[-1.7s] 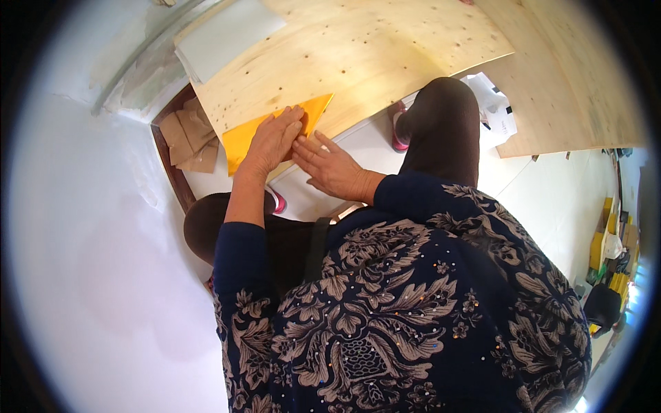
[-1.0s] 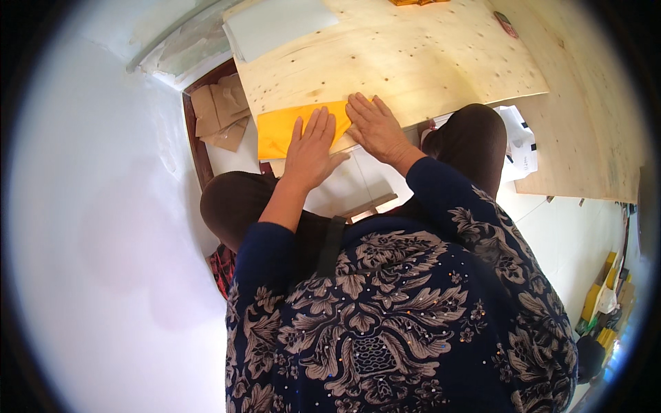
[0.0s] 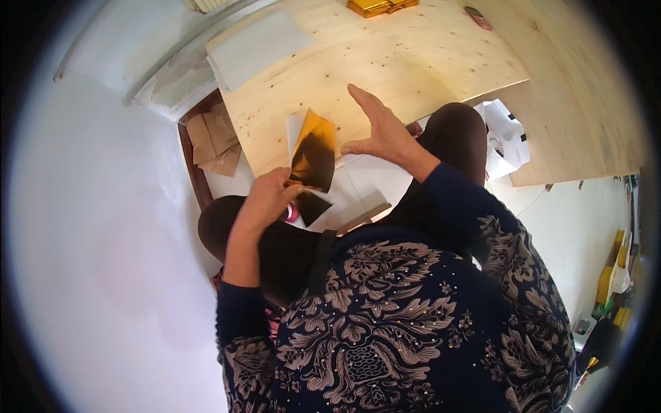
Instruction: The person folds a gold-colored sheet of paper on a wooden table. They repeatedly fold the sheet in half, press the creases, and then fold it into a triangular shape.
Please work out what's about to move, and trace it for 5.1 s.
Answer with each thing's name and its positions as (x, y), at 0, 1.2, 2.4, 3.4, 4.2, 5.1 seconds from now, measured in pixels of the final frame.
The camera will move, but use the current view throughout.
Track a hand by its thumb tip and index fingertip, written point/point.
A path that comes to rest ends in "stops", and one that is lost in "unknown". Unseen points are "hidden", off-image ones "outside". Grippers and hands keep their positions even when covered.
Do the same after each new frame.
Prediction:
gold foil paper sheet: (312, 160) (318, 120) (329, 131) (309, 148) (301, 142) (305, 140)
left hand: (299, 186)/(291, 181) (318, 97)/(315, 95) (310, 102)/(311, 93) (271, 150)/(271, 142) (338, 163)/(340, 143) (303, 149)/(301, 150)
right hand: (341, 152)/(348, 90) (326, 102)/(330, 103) (334, 101)/(340, 104) (339, 122)/(343, 124) (337, 126)/(343, 117) (352, 142)/(340, 135)

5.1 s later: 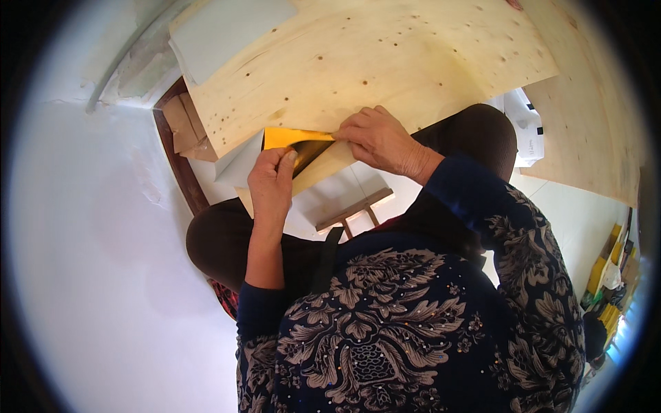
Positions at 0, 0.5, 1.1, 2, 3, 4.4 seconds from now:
gold foil paper sheet: (294, 145) (300, 150) (303, 151) (298, 152) (300, 152) (272, 148)
left hand: (292, 156)/(290, 156) (288, 148)/(285, 148) (287, 153)/(284, 155) (283, 149)/(279, 152) (286, 148)/(278, 156) (330, 172)/(300, 145)
right hand: (353, 145)/(338, 137) (363, 166)/(338, 147) (358, 171)/(334, 148) (359, 171)/(341, 148) (365, 167)/(340, 144) (289, 129)/(277, 108)

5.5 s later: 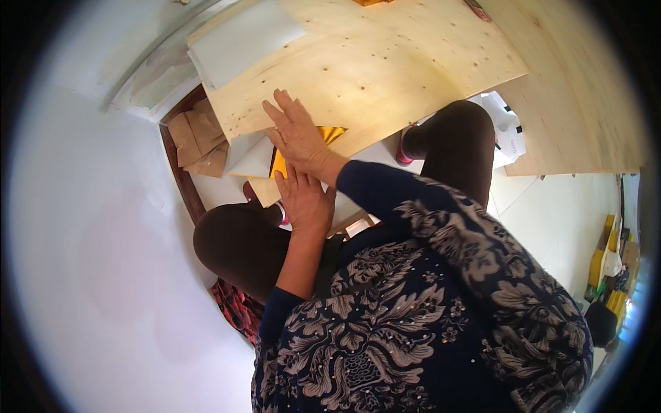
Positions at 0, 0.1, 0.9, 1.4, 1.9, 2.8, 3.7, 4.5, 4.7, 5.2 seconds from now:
gold foil paper sheet: (278, 161) (278, 160) (286, 151) (286, 160) (322, 169) (309, 122) (310, 125) (307, 111) stops
left hand: (332, 184)/(305, 156) (330, 185)/(304, 157) (296, 204)/(279, 190) (241, 144)/(238, 145) (307, 178)/(290, 174) (291, 146)/(289, 133) (308, 156)/(300, 147) (322, 129)/(313, 125) stops
right hand: (273, 129)/(271, 100) (266, 132)/(268, 102) (311, 121)/(307, 94) (353, 158)/(348, 152) (348, 162)/(348, 165) (273, 81)/(276, 75) (335, 135)/(339, 125) (332, 134)/(334, 127) stops

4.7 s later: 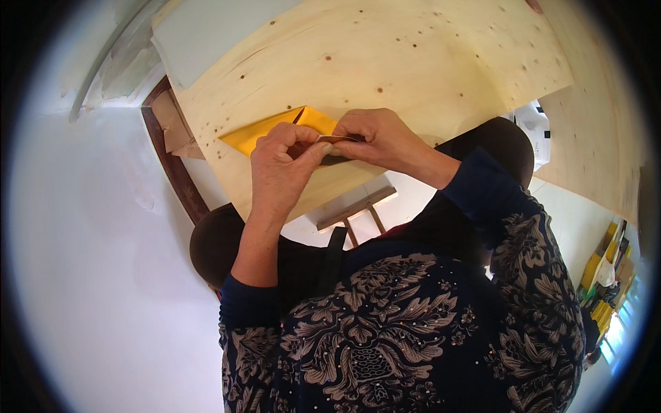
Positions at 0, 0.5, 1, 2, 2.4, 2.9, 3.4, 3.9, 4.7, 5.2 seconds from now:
gold foil paper sheet: (306, 121) (306, 121) (320, 144) (325, 148) (325, 147) (327, 147) (327, 147) (327, 142) (299, 135) (296, 134)
left hand: (324, 145)/(315, 141) (326, 143)/(316, 143) (313, 127)/(308, 130) (316, 131)/(310, 132) (318, 128)/(307, 127) (322, 129)/(304, 127) (324, 128)/(304, 127) (327, 124)/(306, 127) (345, 195)/(308, 158) (358, 187)/(333, 144)
right hand: (335, 151)/(338, 141) (333, 153)/(338, 142) (393, 165)/(393, 148) (376, 192)/(373, 157) (381, 190)/(374, 155) (382, 188)/(374, 154) (348, 130)/(342, 114) (327, 114)/(327, 79) (320, 109)/(326, 68) unknown

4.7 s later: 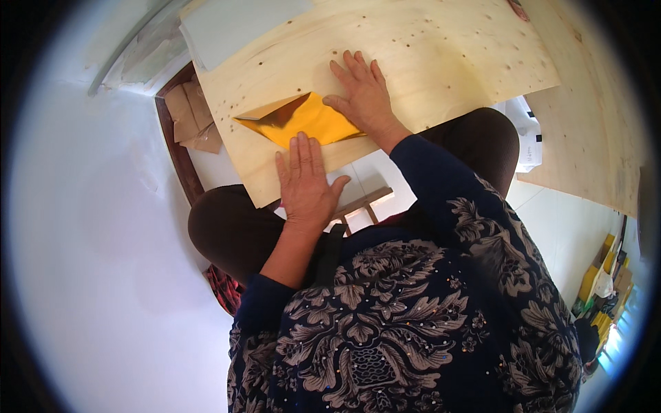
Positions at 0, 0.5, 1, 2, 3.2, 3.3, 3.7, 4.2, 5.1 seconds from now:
gold foil paper sheet: (305, 120) (302, 118) (293, 122) (300, 121) (331, 137) (332, 132) (332, 128) (311, 139) (329, 140)
left hand: (343, 178)/(311, 140) (356, 171)/(334, 128) (346, 172)/(324, 133) (281, 111)/(273, 96) (331, 145)/(324, 117) (331, 137)/(321, 109) (331, 137)/(317, 106) (295, 160)/(255, 140) (322, 176)/(321, 153)

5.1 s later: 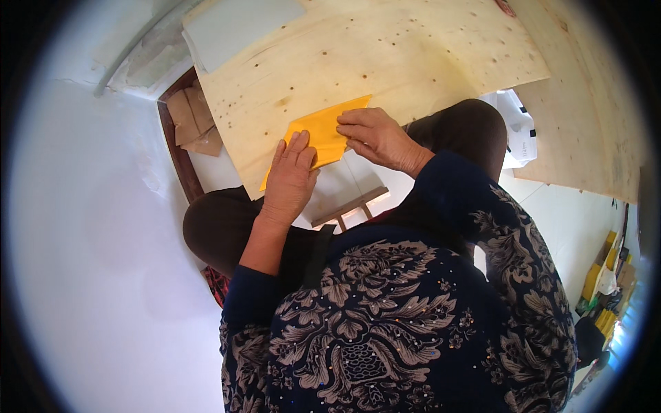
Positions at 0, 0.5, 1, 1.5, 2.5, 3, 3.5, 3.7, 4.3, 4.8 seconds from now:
gold foil paper sheet: (320, 135) (318, 131) (314, 134) (314, 133) (316, 129) (321, 124) (317, 124) (306, 125) (297, 130) (298, 131)
left hand: (314, 170)/(313, 148) (298, 146)/(293, 144) (291, 137)/(283, 140) (293, 133)/(284, 139) (295, 130)/(285, 122) (311, 130)/(296, 126) (313, 130)/(296, 123) (308, 130)/(297, 122) (268, 164)/(231, 149) (304, 156)/(270, 136)
right hand: (352, 145)/(342, 128) (335, 138)/(348, 136) (332, 130)/(348, 128) (331, 129)/(349, 128) (332, 120)/(346, 115) (339, 128)/(344, 114) (332, 122)/(336, 110) (311, 154)/(308, 121) (327, 164)/(309, 124) (331, 157)/(309, 124)

